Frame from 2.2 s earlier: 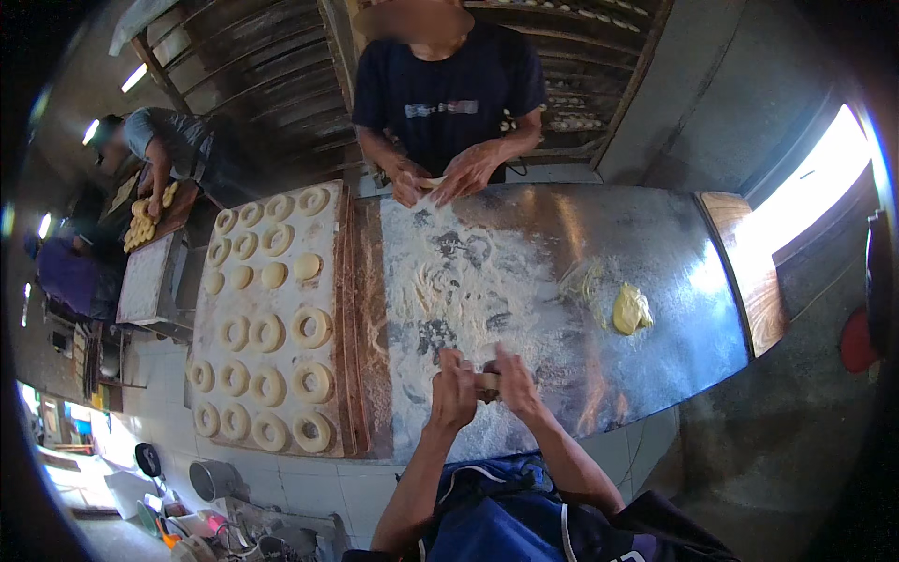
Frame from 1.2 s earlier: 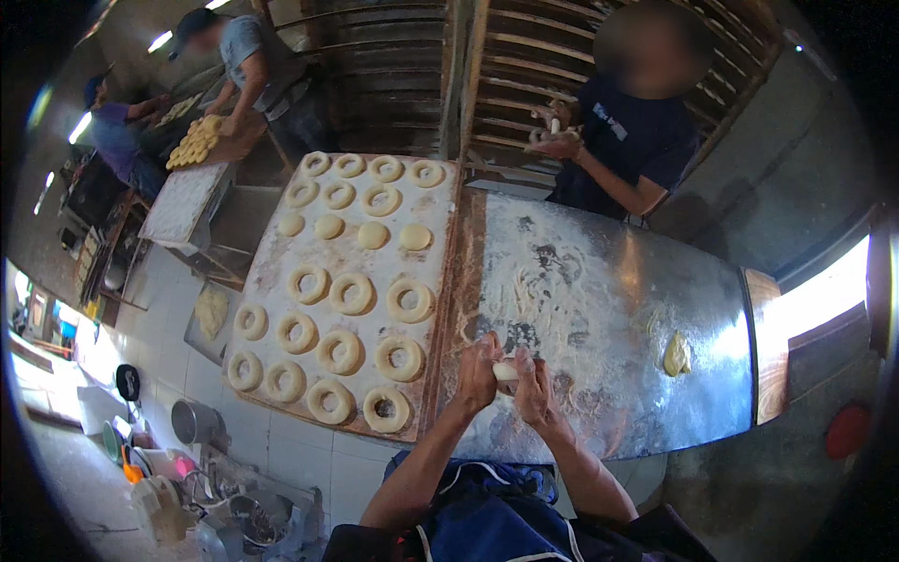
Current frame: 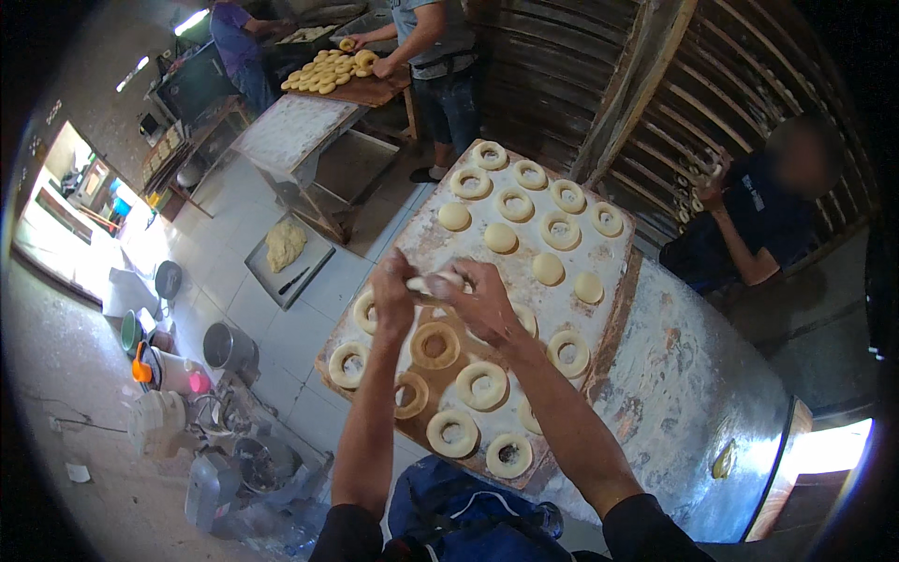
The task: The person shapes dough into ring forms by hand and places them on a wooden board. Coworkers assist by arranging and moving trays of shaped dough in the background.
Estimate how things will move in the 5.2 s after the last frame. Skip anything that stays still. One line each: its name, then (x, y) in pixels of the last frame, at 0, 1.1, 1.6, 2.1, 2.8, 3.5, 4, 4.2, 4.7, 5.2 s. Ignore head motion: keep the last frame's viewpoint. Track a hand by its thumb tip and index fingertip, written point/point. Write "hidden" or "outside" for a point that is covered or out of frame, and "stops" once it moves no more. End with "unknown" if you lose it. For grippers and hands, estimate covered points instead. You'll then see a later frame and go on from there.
dough ring: (426, 285) (411, 270) stops
dough piece: (589, 288) (603, 360) (658, 442) (664, 455) (657, 472) (632, 446) (625, 414) (606, 397) (603, 310) (580, 303)
dough piece: (548, 268) (546, 271) (628, 437) stops
left hand: (393, 248)/(408, 272) (550, 274)/(542, 257) (633, 446)/(642, 425) (663, 460)/(662, 450) (655, 459)/(654, 448) (633, 424)/(624, 434) (624, 391)/(614, 401) (603, 361)/(601, 379) (585, 268)/(584, 290) (573, 289)/(564, 274)
right hand: (432, 286)/(441, 285) (602, 370)/(613, 352) (652, 442)/(667, 436) (664, 462)/(681, 443) (684, 451)/(647, 470) (658, 437)/(631, 449) (648, 406)/(620, 413) (635, 386)/(612, 402) (624, 310)/(613, 308) (628, 410)/(650, 395)

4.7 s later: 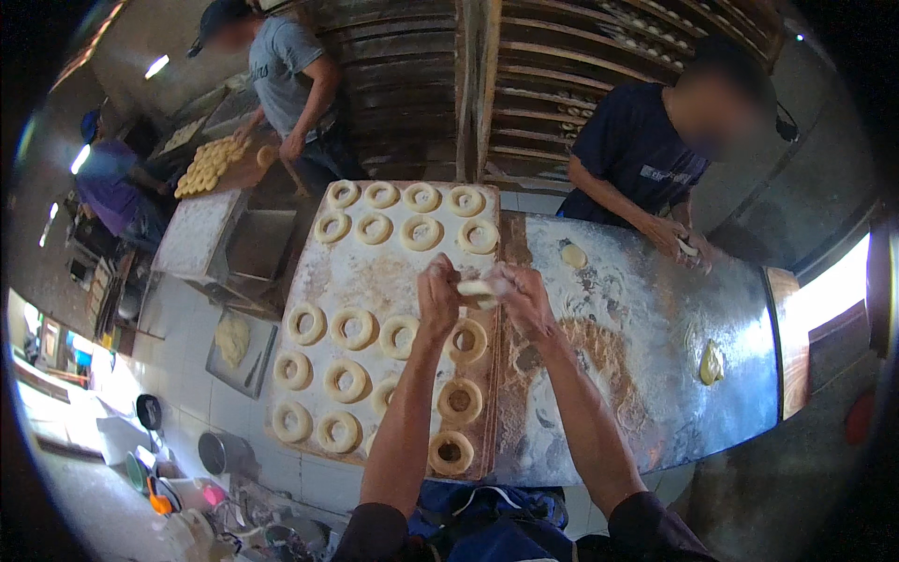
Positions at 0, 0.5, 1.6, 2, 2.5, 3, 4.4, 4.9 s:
dough piece: (578, 389) (576, 388) (610, 401) (640, 417) (632, 409) (606, 408) (465, 367) (391, 308)
left hand: (442, 258)/(455, 277) (459, 278)/(445, 269) (607, 407)/(600, 390) (630, 422)/(617, 396) (622, 396)/(615, 399) (579, 386)/(588, 401) (432, 333)/(453, 355) (355, 283)/(373, 299)
right hand: (490, 280)/(486, 282) (568, 365)/(586, 341) (609, 412)/(624, 382) (655, 405)/(638, 384) (635, 390)/(618, 406) (626, 387)/(608, 411) (485, 346)/(470, 362) (394, 290)/(394, 305)

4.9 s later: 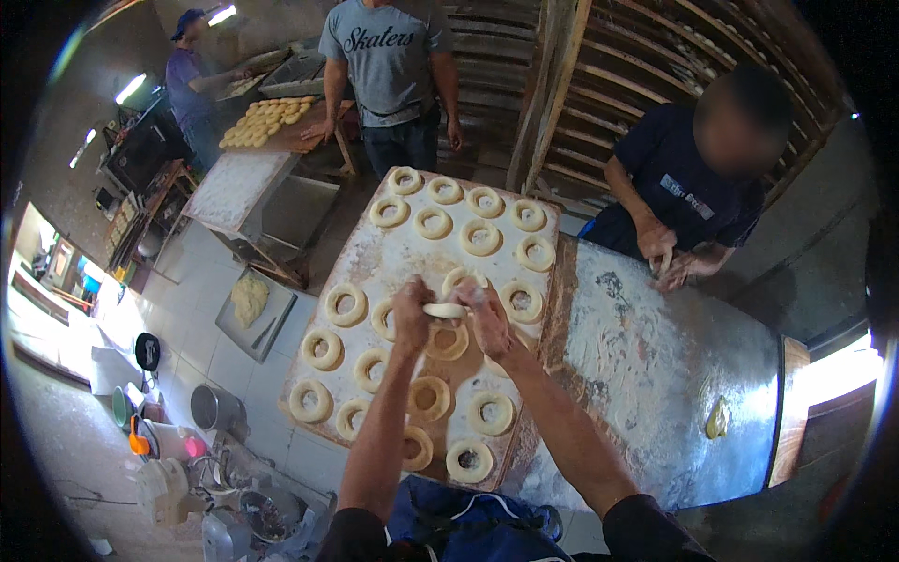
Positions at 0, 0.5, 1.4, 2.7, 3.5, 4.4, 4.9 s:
dough piece: (445, 309) (420, 272) stops
left hand: (410, 275)/(423, 295) (402, 258)/(391, 257) (594, 403)/(596, 389) (482, 513)/(474, 515) (457, 479)/(466, 461) (425, 478)/(420, 463) (371, 474)/(369, 470)
right hand: (456, 292)/(448, 306) (473, 329)/(495, 287) (621, 455)/(621, 438) (638, 468)/(639, 455) (533, 480)/(529, 466) (516, 494)/(518, 468) (537, 488)/(544, 465)

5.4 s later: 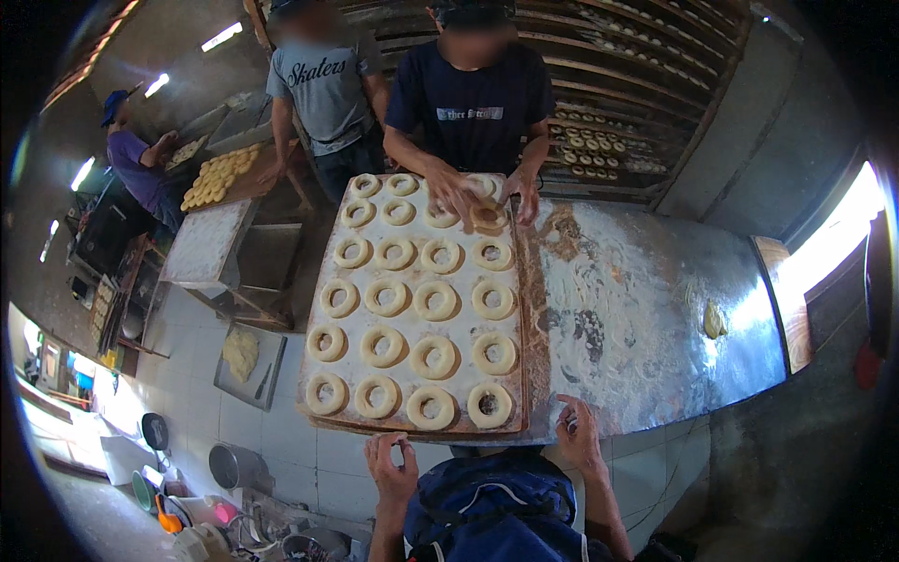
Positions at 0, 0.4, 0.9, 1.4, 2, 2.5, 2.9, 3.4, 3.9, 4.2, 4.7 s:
dough piece: hidden hidden hidden hidden (487, 420) (633, 376) (634, 375) (646, 381) (632, 375) (616, 370) (590, 376)
dough piece: hidden hidden hidden (436, 401) (447, 407) (590, 374) (582, 368) stops
left hand: (405, 444)/(402, 438) (403, 443)/(401, 439) (401, 445)/(395, 437) (410, 436)/(405, 429) (455, 412)/(441, 393) (593, 381)/(591, 358) (624, 385)/(619, 380) (628, 380)/(623, 374) (607, 369)/(604, 364) (592, 357)/(592, 368) (570, 357)/(571, 373)
right hand: (563, 424)/(561, 398) (565, 424)/(563, 399) (560, 424)/(555, 407) (536, 423)/(530, 405) (493, 430)/(488, 410) (632, 380)/(639, 370) (634, 386)/(639, 377) (638, 393)/(641, 367) (638, 353)/(621, 382) (626, 348)/(608, 375) (601, 362)/(587, 373)

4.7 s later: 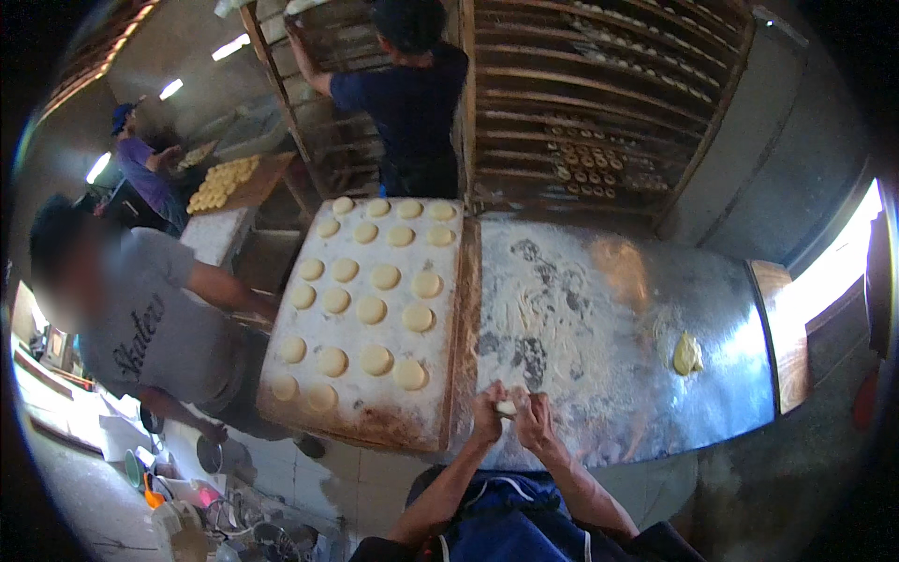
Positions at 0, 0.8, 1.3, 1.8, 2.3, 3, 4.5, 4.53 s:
dough piece: (506, 407) (474, 414) (414, 413) (412, 422) stops
dough piece: (410, 374) (410, 374) (410, 374) (407, 373) (530, 398) (589, 402) (558, 420) (558, 420)
dough piece: (377, 360) (377, 360) (377, 360) (377, 360) (383, 362) (563, 370) stops
left hand: (496, 385)/(500, 401) (465, 392)/(469, 406) (388, 405)/(400, 414) (403, 416)/(395, 409) (390, 366)/(375, 352) (589, 409)/(584, 402) (545, 394)/(547, 411) (540, 393)/(544, 411)
right hand: (520, 395)/(512, 403) (477, 410)/(483, 417) (420, 430)/(427, 409) (415, 381)/(414, 353) (530, 405)/(531, 391) (592, 410)/(603, 401) (572, 401)/(557, 422) (575, 400)/(557, 419)

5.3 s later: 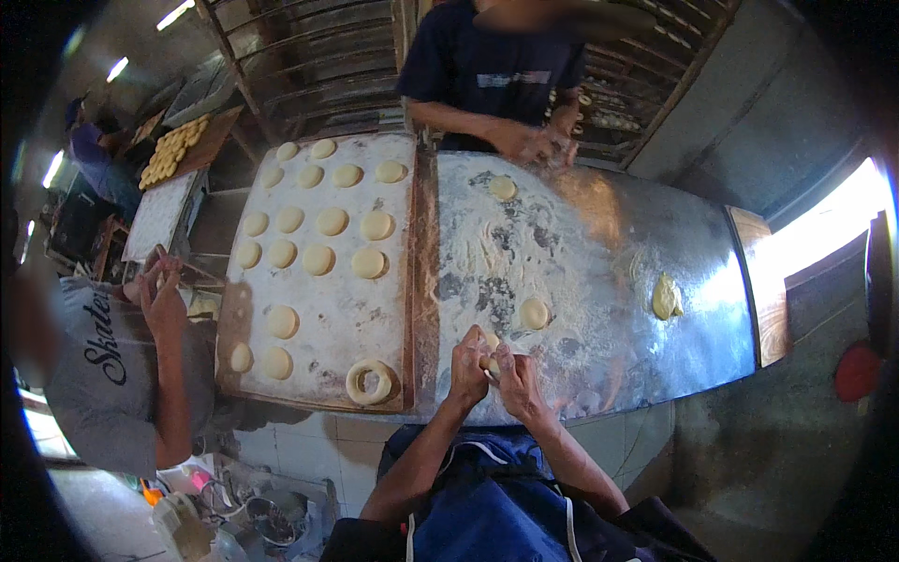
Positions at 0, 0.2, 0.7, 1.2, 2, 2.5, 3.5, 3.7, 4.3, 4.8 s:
dough piece: (487, 341) (487, 341) (487, 341) (487, 341) (487, 351) (503, 339) (516, 343) (502, 349) (454, 363) (401, 383)
dough piece: (490, 364) (474, 364) (445, 371) (390, 366) (378, 322) stops
left hand: (477, 337)/(485, 354) (459, 334)/(473, 353) (429, 339)/(441, 351) (368, 336)/(380, 344) (383, 318)/(369, 304) (500, 344)/(497, 335) (482, 327)/(492, 339) (480, 329)/(482, 345) (430, 344)/(442, 356) (374, 361)/(396, 375)
right hand: (499, 346)/(491, 361) (490, 344)/(478, 361) (454, 352)/(449, 364) (388, 350)/(397, 366) (490, 349)/(502, 338) (509, 345)/(528, 320) (540, 310)/(520, 328) (507, 328)/(504, 341) (472, 338)/(453, 361) (408, 383)/(398, 372)

